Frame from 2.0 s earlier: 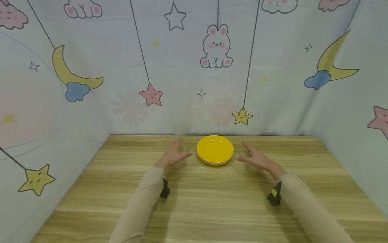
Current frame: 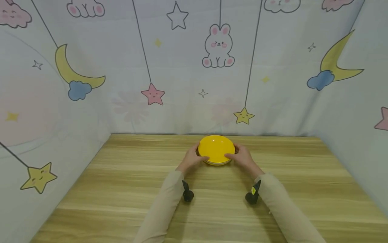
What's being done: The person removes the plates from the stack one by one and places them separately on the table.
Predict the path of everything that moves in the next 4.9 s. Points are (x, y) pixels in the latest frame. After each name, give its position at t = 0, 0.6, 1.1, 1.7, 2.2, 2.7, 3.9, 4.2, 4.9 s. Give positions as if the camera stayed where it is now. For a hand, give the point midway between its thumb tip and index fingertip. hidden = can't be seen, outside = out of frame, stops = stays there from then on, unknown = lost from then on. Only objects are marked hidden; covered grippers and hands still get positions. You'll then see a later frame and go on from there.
yellow plate: (216, 149) (218, 149) (220, 148) (225, 148) (227, 149) (230, 151) (249, 149) (254, 150) (258, 154)
right hand: (224, 148) (226, 147) (230, 146) (235, 145) (237, 145) (240, 146) (261, 149) (266, 151) (269, 156)

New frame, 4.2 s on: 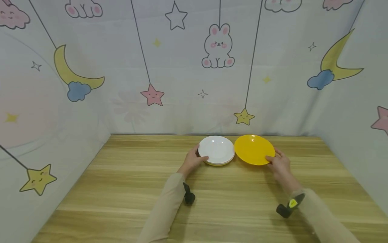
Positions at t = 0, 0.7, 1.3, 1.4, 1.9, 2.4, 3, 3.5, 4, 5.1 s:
yellow plate: (255, 150) (258, 154) stops
right hand: (266, 151) (269, 156) (269, 157) (269, 157) (269, 156) (269, 158) (269, 159) (269, 158) (270, 153) (237, 146)

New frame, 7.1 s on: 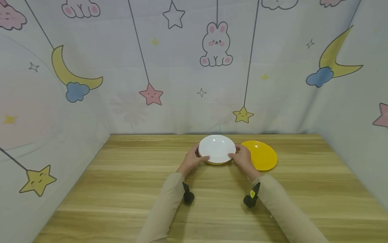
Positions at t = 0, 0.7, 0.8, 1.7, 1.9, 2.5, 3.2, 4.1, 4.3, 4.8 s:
white plate: (217, 148) (219, 148) (219, 148) (228, 148) (231, 147) (239, 147) (248, 148) (270, 148) (276, 147) (289, 148)
right hand: (228, 150) (230, 149) (231, 149) (240, 149) (243, 149) (251, 149) (260, 151) (282, 154) (287, 155) (299, 157)

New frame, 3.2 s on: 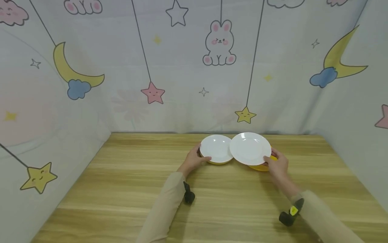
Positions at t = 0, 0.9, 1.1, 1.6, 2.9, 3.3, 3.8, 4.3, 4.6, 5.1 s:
white plate: (250, 148) (273, 148) (278, 148) (291, 148) (301, 156) stops
right hand: (262, 152) (284, 154) (289, 155) (302, 158) (311, 167) (312, 167) (310, 168) (310, 170) (312, 165) (298, 154)

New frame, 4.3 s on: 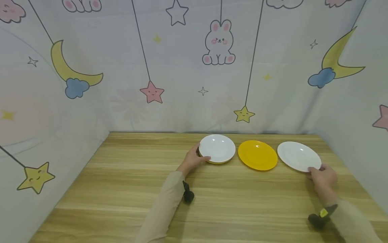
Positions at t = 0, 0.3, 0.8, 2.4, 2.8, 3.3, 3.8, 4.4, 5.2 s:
right hand: (308, 169) (310, 164) (296, 153) (234, 147) (229, 149) (227, 150) (225, 150) (229, 149) (236, 147)

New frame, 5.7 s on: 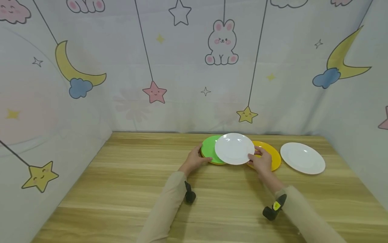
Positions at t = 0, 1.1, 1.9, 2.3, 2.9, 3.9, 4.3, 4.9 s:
white plate: (235, 148) (254, 160) (264, 173) (268, 179) (275, 189) (277, 197) stops
right hand: (247, 150) (267, 164) (278, 178) (283, 183) (290, 193) (293, 199) stops

